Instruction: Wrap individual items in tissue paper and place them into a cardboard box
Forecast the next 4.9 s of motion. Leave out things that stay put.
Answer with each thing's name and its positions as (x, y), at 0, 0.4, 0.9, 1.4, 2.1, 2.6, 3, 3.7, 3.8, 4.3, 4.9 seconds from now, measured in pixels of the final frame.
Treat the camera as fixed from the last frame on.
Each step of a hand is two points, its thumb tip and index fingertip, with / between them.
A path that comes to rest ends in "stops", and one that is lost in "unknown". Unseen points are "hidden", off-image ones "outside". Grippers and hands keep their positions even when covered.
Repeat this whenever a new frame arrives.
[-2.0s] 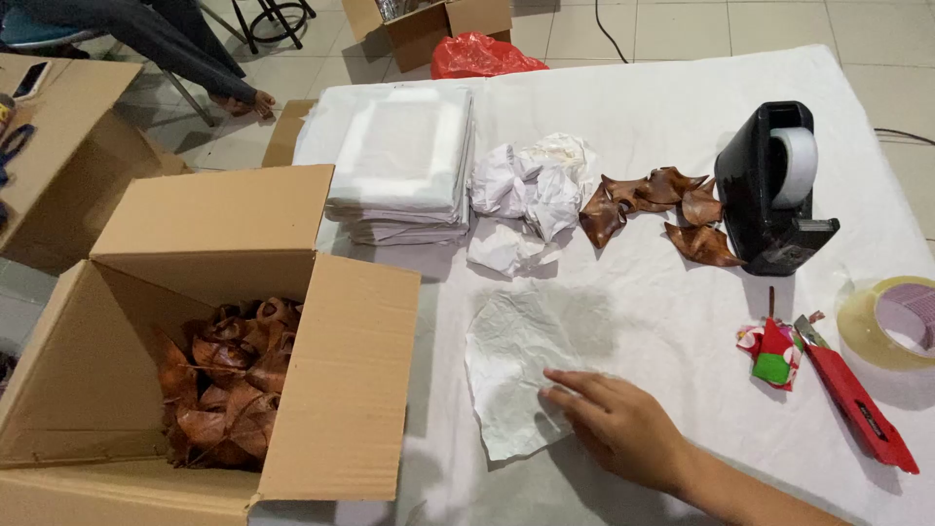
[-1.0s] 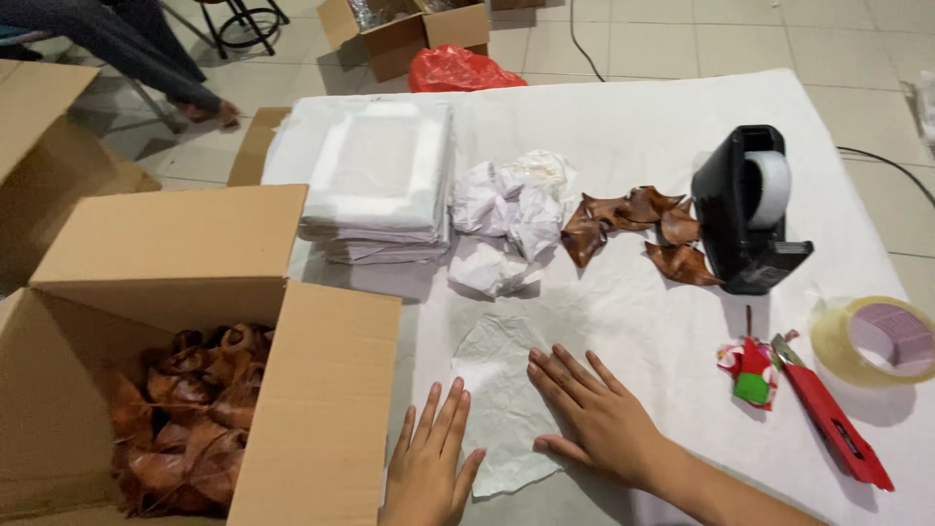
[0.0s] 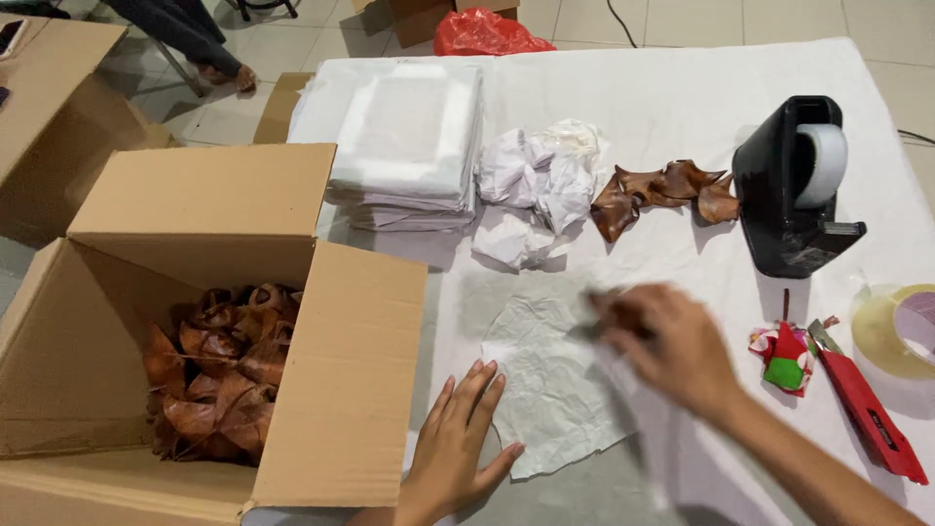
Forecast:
small crumpled white tissue sheet: (552, 387) (544, 383) (544, 386) (556, 396) (561, 396) (537, 387) (532, 364) (546, 356) stops
brown ray-shaped ornament: (617, 313) (544, 374) (541, 374) (553, 378) (553, 378) (539, 378) (547, 379) hidden hidden hidden hidden
small thin brown stick: (786, 304) (786, 304) (786, 304) (788, 292) (688, 293) (553, 356) hidden hidden hidden hidden hidden
left hand: (521, 446)/(504, 377) (528, 458)/(504, 381) (535, 495)/(523, 421) (515, 467)/(525, 423) (513, 451)/(525, 436) (517, 444)/(526, 439) (523, 415)/(524, 411) (530, 366)/(527, 371) (532, 365)/(527, 370) (536, 373)/(550, 353) (571, 387)/(552, 351)
right hand: (611, 337)/(616, 301) (547, 403)/(548, 366) (557, 385)/(547, 364) (722, 309)/(721, 308) (697, 307)/(706, 306) (554, 379)/(551, 379) (561, 384)/(547, 377) (565, 365)/(578, 370) (566, 363)/(579, 370) (577, 367)/(577, 363) (607, 417)/(584, 396)

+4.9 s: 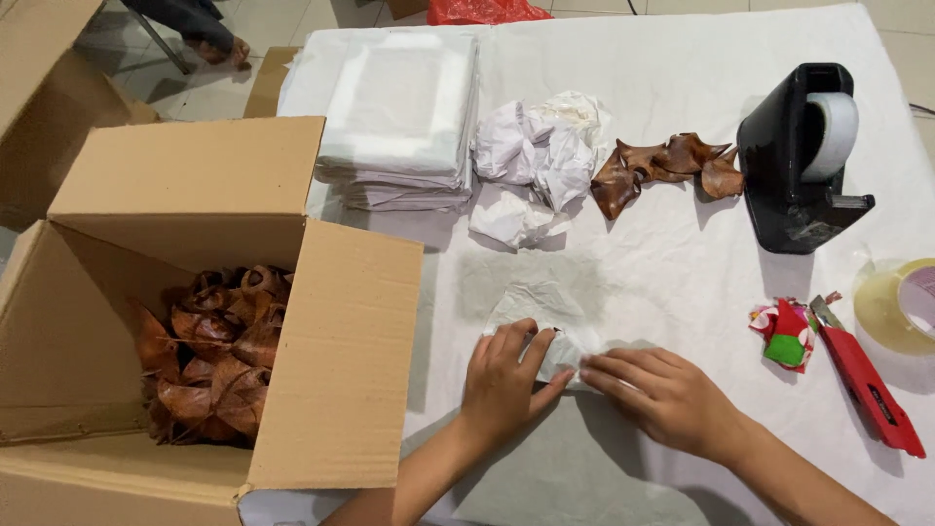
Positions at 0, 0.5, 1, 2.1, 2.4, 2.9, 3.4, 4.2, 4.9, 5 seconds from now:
small crumpled white tissue sheet: (546, 330) (550, 330) (553, 331) (547, 333) (543, 330) (543, 337) (537, 354) (544, 355) (545, 365) (546, 367)
left hand: (570, 368)/(550, 332) (568, 371)/(554, 331) (560, 373)/(556, 332) (530, 359)/(544, 359) (547, 371)/(552, 369) (537, 370)/(549, 366) (536, 379)/(535, 385) (532, 381)/(544, 377) stops
right hand: (607, 398)/(583, 377) (577, 350)/(580, 346) (568, 361)/(581, 284) (565, 368)/(561, 360) (563, 371)/(570, 356) (560, 346)/(566, 288) (566, 383)/(548, 367) (546, 327)/(532, 300) (522, 330)/(524, 325) (531, 327)/(527, 325)

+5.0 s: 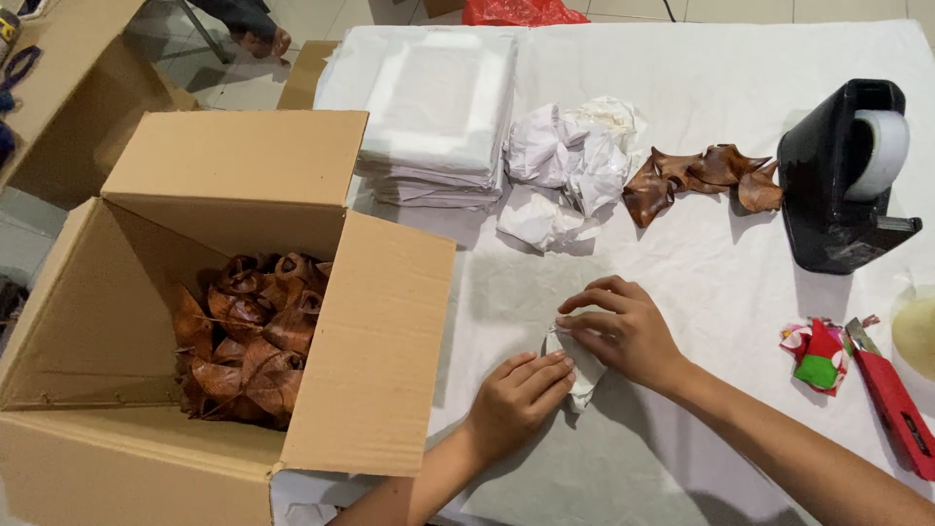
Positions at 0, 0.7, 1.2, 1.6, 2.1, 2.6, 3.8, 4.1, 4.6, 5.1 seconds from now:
strip of clear tape: hidden hidden (905, 207) (914, 183) (895, 238) (847, 270) hidden hidden hidden hidden
left hand: (559, 377)/(569, 379) (582, 384)/(575, 384) (588, 383)/(570, 386) (588, 380)/(572, 385) (587, 383)/(571, 385) (587, 384)/(576, 344) (575, 416)/(578, 344) (580, 399)/(575, 349) (585, 396)/(575, 349) (585, 393)/(573, 350)
right hand: (563, 325)/(559, 324) (708, 293)/(683, 286) (931, 204)/outside outside (893, 241)/(897, 249) (837, 276)/(838, 282) (579, 372)/(593, 366) (574, 372)/(594, 371) (597, 356)/(597, 376) (613, 373)/(601, 371)

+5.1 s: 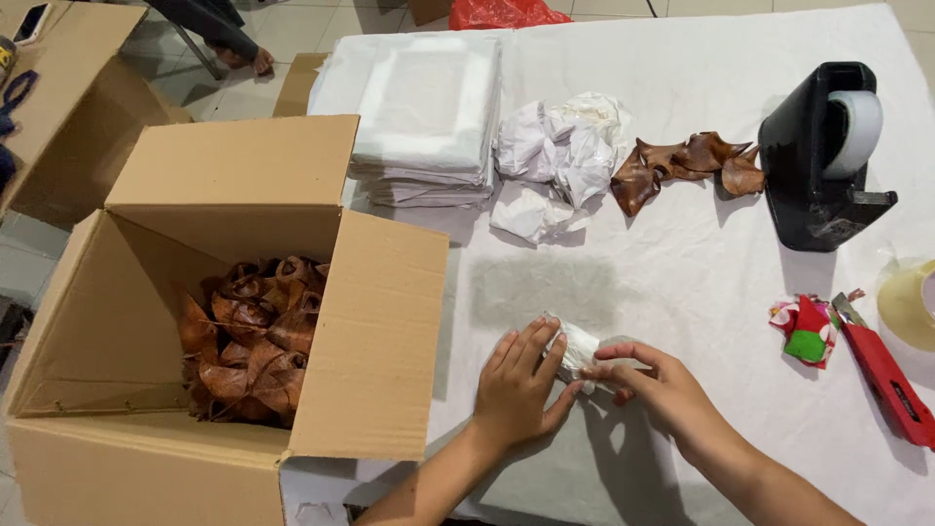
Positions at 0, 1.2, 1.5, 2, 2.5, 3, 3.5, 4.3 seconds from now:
small crumpled white tissue sheet: (574, 352) (562, 349) (569, 374) (561, 371) (576, 348) (594, 183) (568, 153) (578, 157)
left hand: (578, 381)/(565, 340) (554, 389)/(541, 330) (539, 383)/(556, 350) (536, 386)/(536, 340) (551, 388)/(513, 328) (554, 379)/(519, 326) (544, 374)/(524, 325) (443, 511)/(470, 480)
right hand: (604, 361)/(593, 359) (612, 399)/(587, 371) (591, 387)/(580, 364) (590, 386)/(579, 386) (597, 366)/(589, 344) (611, 202)/(634, 199) (585, 150)/(590, 165) (492, 439)/(466, 428)

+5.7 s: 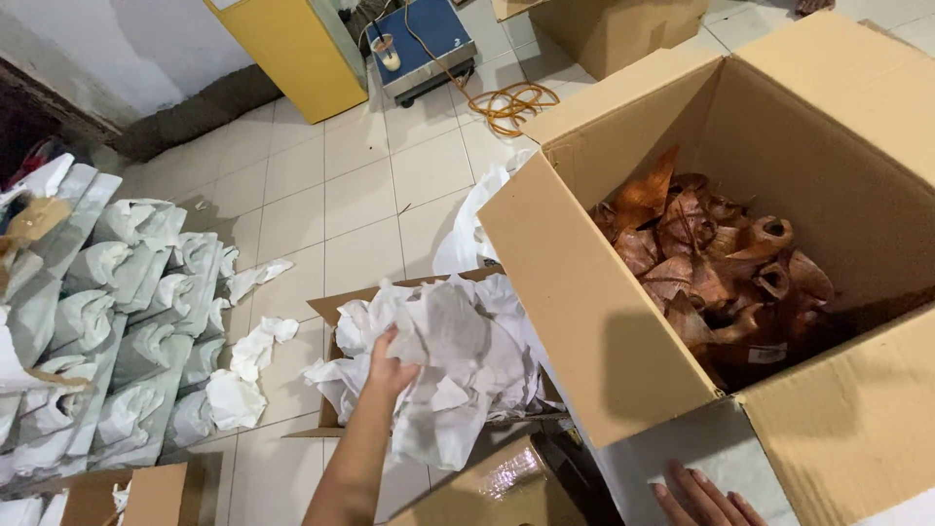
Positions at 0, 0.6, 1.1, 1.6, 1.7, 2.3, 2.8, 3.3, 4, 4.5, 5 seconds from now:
long torn white tissue sheet: (427, 324) (284, 224) (884, 506) outside outside outside outside outside outside outside outside
left hand: (399, 328)/(404, 322) (287, 253)/(281, 257) outside outside outside outside outside outside outside outside outside

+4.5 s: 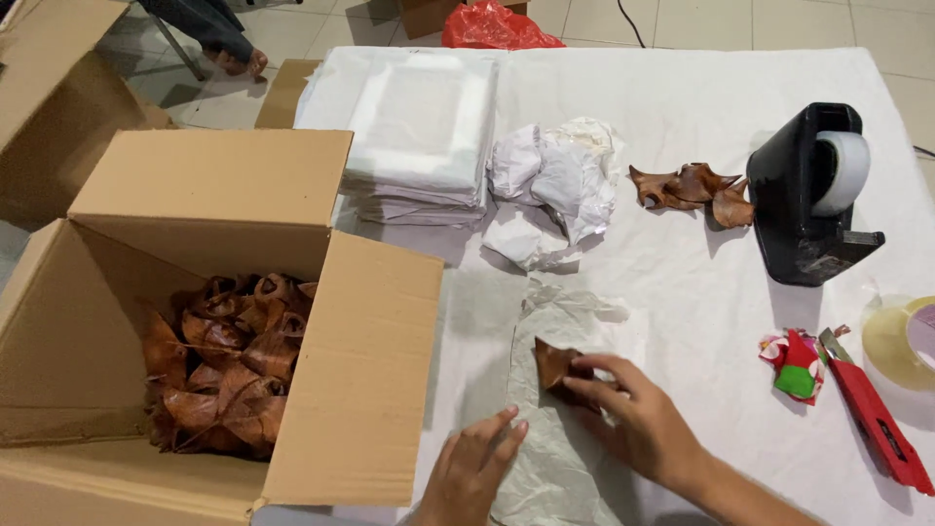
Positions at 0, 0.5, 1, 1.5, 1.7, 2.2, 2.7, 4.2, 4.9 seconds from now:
long torn white tissue sheet: (562, 402) (570, 395) (560, 390) (566, 373) (562, 369) (564, 350) (564, 356) (575, 366) (567, 372)
brown ray-shaped ornament: (560, 370) (556, 392) (556, 392) hidden hidden hidden hidden hidden (529, 384)
left hand: (536, 498)/(524, 426) (521, 515)/(530, 453) (521, 497)/(523, 463) (540, 400)/(532, 392) (538, 391)/(529, 390) (536, 395)/(554, 365) (544, 408)/(548, 381) (551, 449)/(573, 396) (561, 423)/(566, 402)
right hand: (584, 408)/(567, 379) (552, 484)/(540, 436) (591, 491)/(573, 468) (607, 386)/(608, 395) (614, 368)/(619, 360) (583, 400)/(561, 363) (570, 413)/(559, 367) (601, 436)/(585, 422) (539, 330)/(539, 287)

